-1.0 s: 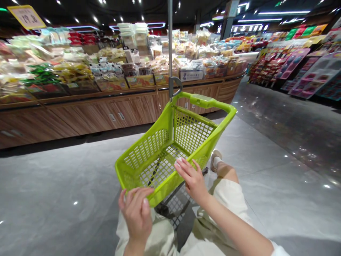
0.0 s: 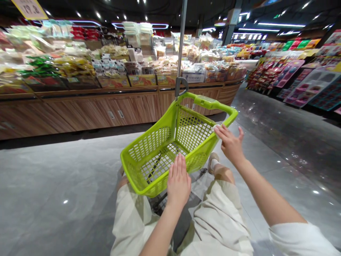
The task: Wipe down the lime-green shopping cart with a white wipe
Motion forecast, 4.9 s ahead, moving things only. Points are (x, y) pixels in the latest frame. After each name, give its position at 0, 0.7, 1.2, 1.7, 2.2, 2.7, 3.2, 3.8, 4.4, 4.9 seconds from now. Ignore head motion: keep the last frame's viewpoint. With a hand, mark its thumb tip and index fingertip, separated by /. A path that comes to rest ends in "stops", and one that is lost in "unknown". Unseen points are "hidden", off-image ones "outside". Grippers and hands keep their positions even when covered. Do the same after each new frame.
white wipe: (216, 129) (207, 134) (218, 126) (215, 129) (204, 139) (190, 151) (189, 152) (190, 152) (199, 145) (194, 149)
right hand: (221, 143)/(210, 130) (213, 150)/(202, 137) (222, 140)/(213, 128) (221, 143)/(209, 132) (214, 151)/(200, 141) (205, 161)/(190, 151) (200, 165)/(186, 154) (204, 163)/(189, 152) (212, 157)/(197, 146) (209, 160)/(193, 150)

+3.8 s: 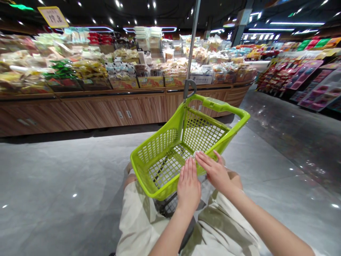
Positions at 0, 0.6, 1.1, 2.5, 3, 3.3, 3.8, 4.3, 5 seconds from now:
white wipe: (197, 154) (206, 147) (201, 151) (202, 151) (199, 152) (226, 133) (229, 130) (229, 131) (206, 148)
right hand: (211, 166)/(196, 154) (219, 160)/(204, 148) (216, 163)/(200, 152) (215, 165)/(202, 151) (214, 164)/(200, 151) (230, 146)/(219, 134) (233, 145)/(222, 132) (233, 145)/(223, 132) (217, 161)/(205, 146)

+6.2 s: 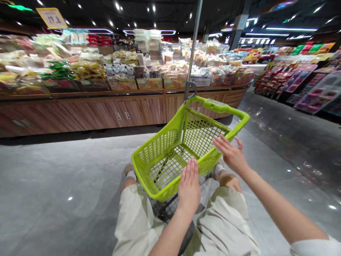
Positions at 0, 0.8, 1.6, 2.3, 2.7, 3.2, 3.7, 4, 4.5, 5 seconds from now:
white wipe: (216, 140) (219, 139) (222, 139) (214, 145) (199, 157) (223, 138) (212, 149) (221, 141) (224, 139) (198, 159)
right hand: (226, 154)/(212, 141) (228, 152)/(215, 139) (231, 151)/(219, 139) (228, 155)/(214, 143) (213, 170)/(199, 154) (233, 151)/(222, 135) (226, 158)/(212, 145) (228, 155)/(219, 138) (233, 150)/(222, 136) (211, 172)/(197, 158)

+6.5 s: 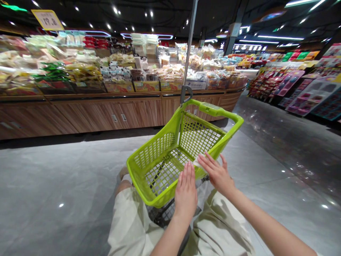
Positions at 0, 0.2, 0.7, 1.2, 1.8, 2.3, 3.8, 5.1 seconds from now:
white wipe: (197, 161) (222, 139) (194, 162) (206, 151) (221, 140) (213, 145) (220, 139) (219, 140)
right hand: (215, 170)/(200, 156) (231, 152)/(221, 136) (210, 175)/(195, 160) (215, 166)/(205, 149) (227, 154)/(219, 137) (225, 156)/(213, 143) (229, 152)/(219, 136) (228, 150)/(217, 138)

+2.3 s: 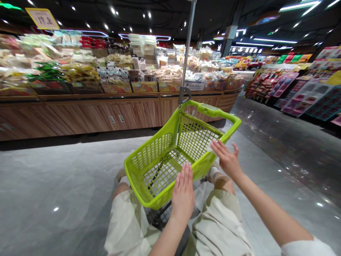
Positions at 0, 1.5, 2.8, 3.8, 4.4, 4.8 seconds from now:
white wipe: (211, 146) (218, 140) (217, 141) (191, 164) (195, 161) (196, 159)
right hand: (223, 157)/(211, 144) (227, 153)/(216, 137) (226, 151)/(215, 139) (206, 173)/(192, 162) (211, 168)/(197, 156) (208, 170)/(197, 155)

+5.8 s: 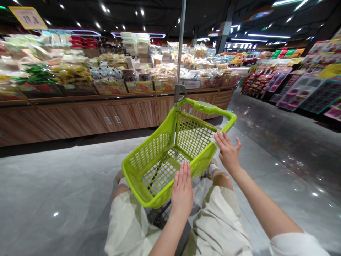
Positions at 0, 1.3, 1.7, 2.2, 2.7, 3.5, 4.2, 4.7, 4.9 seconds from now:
lime-green shopping cart: (174, 151) (174, 151) (174, 151) (175, 152) (175, 152) (176, 149) (166, 136) (158, 145) (156, 152)
white wipe: (214, 139) (196, 152) (215, 139) (209, 142) (195, 156) (212, 137) (186, 132) (178, 146) (190, 146)
right hand: (222, 151)/(212, 135) (207, 163)/(196, 150) (222, 150)/(212, 136) (219, 152)/(208, 140) (210, 161)/(197, 151) (223, 146)/(212, 134) (193, 138)/(184, 130) (188, 153)/(178, 143) (205, 154)/(192, 142)

